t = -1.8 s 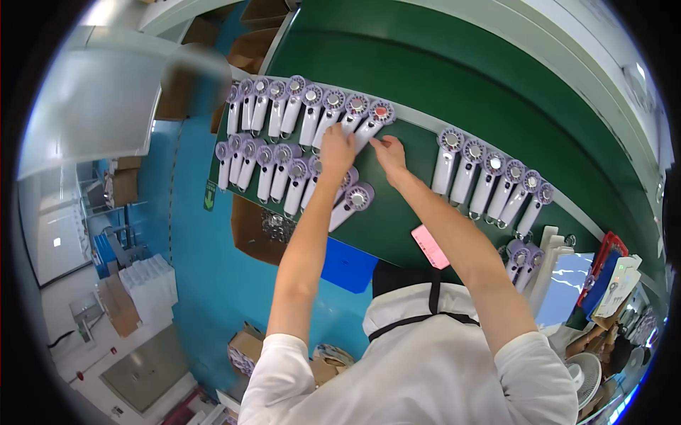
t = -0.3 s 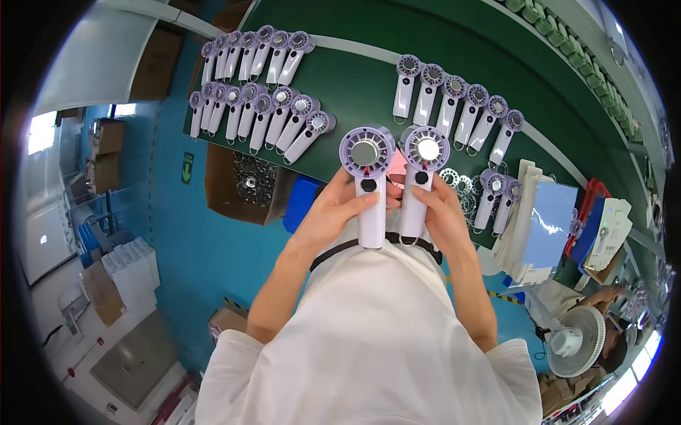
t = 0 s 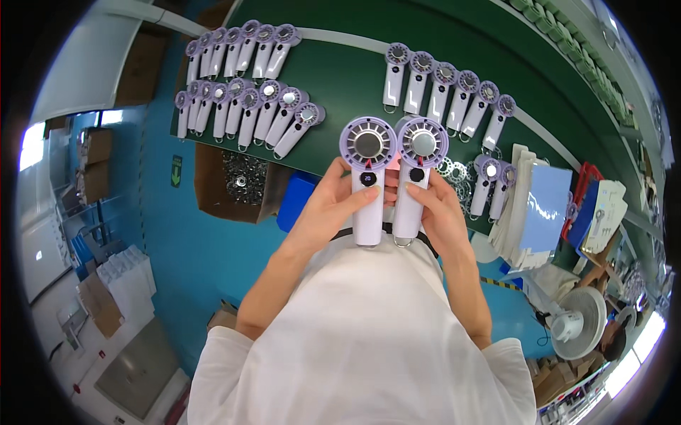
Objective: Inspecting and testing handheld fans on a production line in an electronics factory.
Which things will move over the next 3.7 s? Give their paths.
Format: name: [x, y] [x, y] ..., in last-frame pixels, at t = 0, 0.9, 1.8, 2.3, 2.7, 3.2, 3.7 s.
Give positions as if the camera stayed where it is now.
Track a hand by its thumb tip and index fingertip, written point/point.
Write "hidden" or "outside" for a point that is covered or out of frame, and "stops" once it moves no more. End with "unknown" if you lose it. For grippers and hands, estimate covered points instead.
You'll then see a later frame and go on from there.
lavender handheld fan: [368, 176] [356, 185] [354, 180] [335, 146] [326, 82] [336, 76] [333, 75]
lavender handheld fan: [415, 174] [422, 193] [415, 183] [401, 149] [371, 93] [365, 72] [361, 73]
left hand: [376, 189]/[371, 162] [363, 204]/[358, 169] [361, 193]/[356, 170] [342, 152]/[342, 133] [329, 81]/[326, 78] [341, 72]/[337, 71] [345, 77]/[333, 71]
right hand: [410, 186]/[402, 164] [415, 208]/[405, 178] [408, 196]/[401, 172] [396, 156]/[389, 142] [367, 98]/[364, 93] [363, 76]/[361, 75] [353, 76]/[364, 79]

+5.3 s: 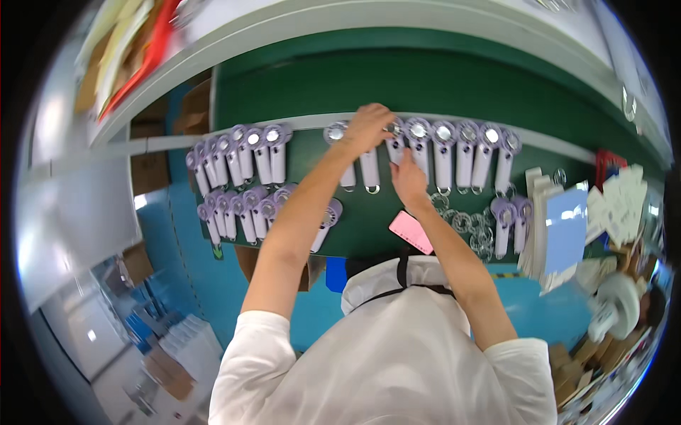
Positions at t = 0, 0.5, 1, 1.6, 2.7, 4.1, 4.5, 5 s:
lavender handheld fan: [260, 154] [259, 152] [267, 157] [321, 247] [384, 317] [302, 303] [283, 298] [266, 293]
lavender handheld fan: [277, 152] [277, 152] [277, 151] [366, 235] [434, 313] [383, 288] [355, 281] [338, 267]
left hand: [387, 137]/[388, 122] [271, 153]/[262, 154] [276, 153]/[269, 151] [329, 253]/[331, 233] [392, 323]/[391, 292] [313, 309]/[309, 280] [292, 302]/[289, 278] [274, 297]/[270, 275]
right hand: [391, 165]/[404, 153] [327, 172]/[334, 164] [280, 148]/[286, 144] [368, 239]/[364, 219] [432, 313]/[428, 283] [391, 292]/[385, 265] [365, 286]/[361, 261] [349, 271]/[346, 249]

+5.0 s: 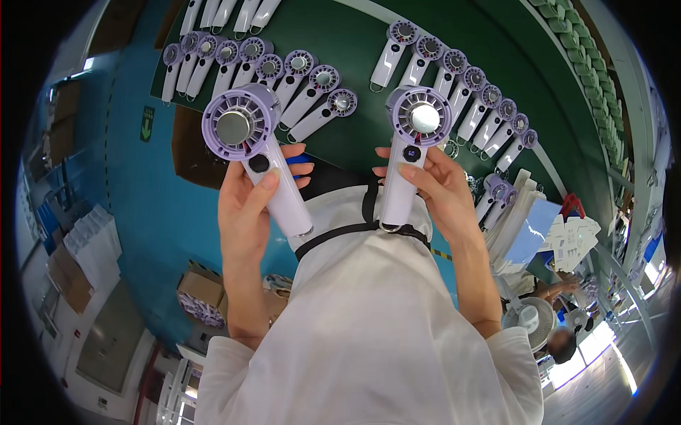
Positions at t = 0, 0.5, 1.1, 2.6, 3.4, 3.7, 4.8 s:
lavender handheld fan: [260, 160] [269, 145] [259, 133] [264, 101] [476, 190] [477, 182] [483, 185]
lavender handheld fan: [410, 155] [415, 148] [380, 49] [369, 39] stops
lavender handheld fan: [245, 13] [245, 13] [245, 13] [245, 13] [245, 13] [245, 13] [263, 5]
lavender handheld fan: [265, 11] [265, 11] [265, 11] [265, 11] [265, 11] [265, 11] [284, 0]
left hand: [276, 170]/[271, 137] [281, 157]/[279, 130] [274, 146]/[273, 122] [265, 113]/[271, 96] [409, 199]/[407, 180] [388, 185]/[383, 175] [273, 11]/[262, 15]
right hand: [405, 168]/[397, 141] [410, 163]/[401, 139] [377, 52]/[372, 47] [355, 53]/[368, 48] [458, 193]/[474, 194] [462, 186]/[480, 188] [278, 12]/[293, 9]

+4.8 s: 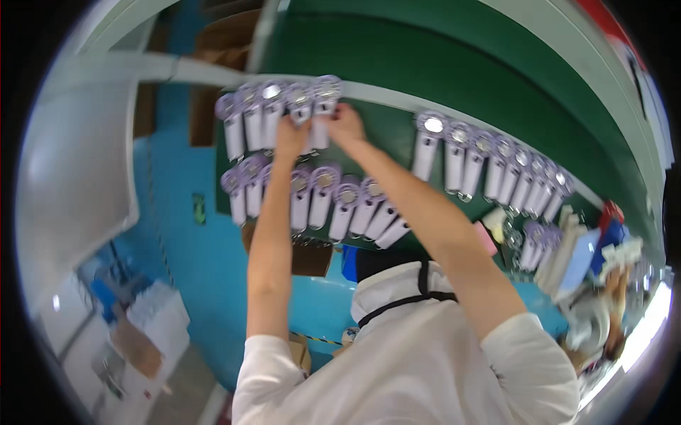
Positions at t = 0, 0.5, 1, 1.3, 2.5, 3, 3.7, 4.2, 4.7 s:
lavender handheld fan: [301, 115] [309, 136] [450, 269] [495, 299] [510, 307] [508, 307] [505, 309] [503, 309] [497, 308]
lavender handheld fan: [323, 109] [367, 139] [488, 265] [518, 293] [545, 285] [544, 287] [543, 286] [539, 287] [532, 265]
left hand: [312, 118]/[300, 120] [312, 139]/[312, 130] [431, 257]/[433, 243] [475, 286]/[477, 267] [490, 290]/[490, 276] [489, 290]/[489, 277] [487, 292]/[487, 278] [484, 292]/[484, 278] [478, 292]/[479, 275]
right hand: [319, 119]/[330, 110] [358, 151]/[355, 130] [473, 263]/[467, 242] [502, 287]/[498, 267] [536, 277]/[532, 264] [534, 279]/[531, 263] [533, 278]/[529, 263] [530, 280]/[526, 264] [519, 257]/[529, 253]

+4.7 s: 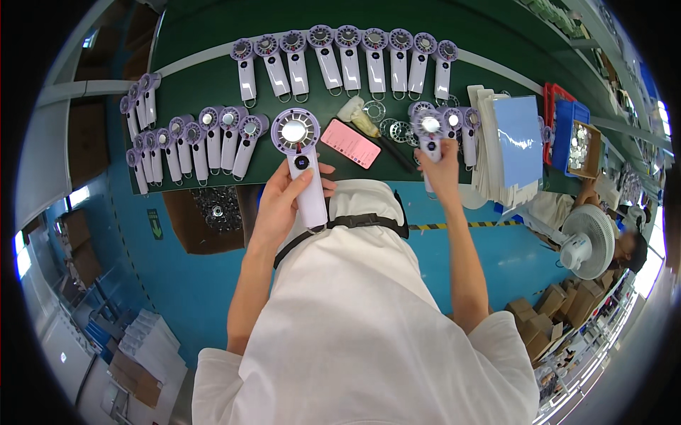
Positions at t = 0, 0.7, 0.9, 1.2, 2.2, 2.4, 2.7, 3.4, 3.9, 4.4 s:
lavender handheld fan: [303, 165] [285, 174] [285, 174] [291, 172] [291, 168] [288, 170] [275, 169] [206, 169] [176, 77] [220, 67]
lavender handheld fan: [430, 147] [405, 131] [401, 130] [406, 130] [403, 121] [403, 122] [402, 128] [392, 122] stops
left hand: [308, 171]/[315, 157] [293, 180]/[299, 165] [294, 178]/[302, 165] [304, 175]/[310, 164] [304, 170]/[313, 159] [303, 170]/[312, 160] [298, 170]/[304, 158] [241, 163]/[250, 152] [206, 73]/[208, 74] [242, 67]/[245, 68]
right hand: [417, 150]/[434, 145] [394, 133]/[406, 124] [401, 134]/[402, 125] [405, 135]/[407, 124] [398, 134]/[413, 122] [399, 135]/[415, 123] [397, 147]/[410, 134] [371, 137]/[380, 122] [334, 161]/[341, 151] [343, 216]/[349, 214]

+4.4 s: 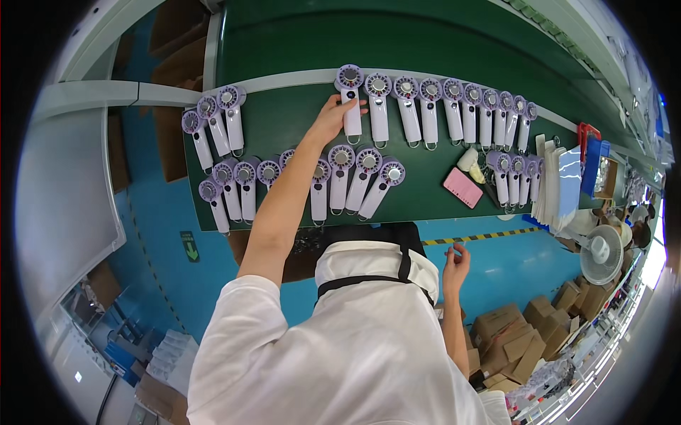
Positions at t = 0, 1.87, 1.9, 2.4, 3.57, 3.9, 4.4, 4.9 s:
lavender handheld fan: [215, 125] [294, 173] [299, 177] [311, 203] [307, 220] [299, 218] stops
lavender handheld fan: [233, 117] [369, 159] [372, 165] [367, 193] [353, 196] [341, 195] [351, 189] [356, 191]
left hand: [355, 98]/[350, 96] [302, 169]/[308, 155] [309, 172]/[314, 158] [327, 193]/[330, 174] [331, 201]/[333, 183] [324, 201]/[325, 179] [323, 200]/[327, 177] [327, 198]/[331, 178]
right hand: [451, 248]/[454, 245] [368, 163]/[361, 150] [371, 166]/[363, 153] [371, 193]/[362, 179] [369, 187]/[362, 172] [359, 186]/[352, 171] [367, 184]/[360, 170] [372, 186]/[364, 169]

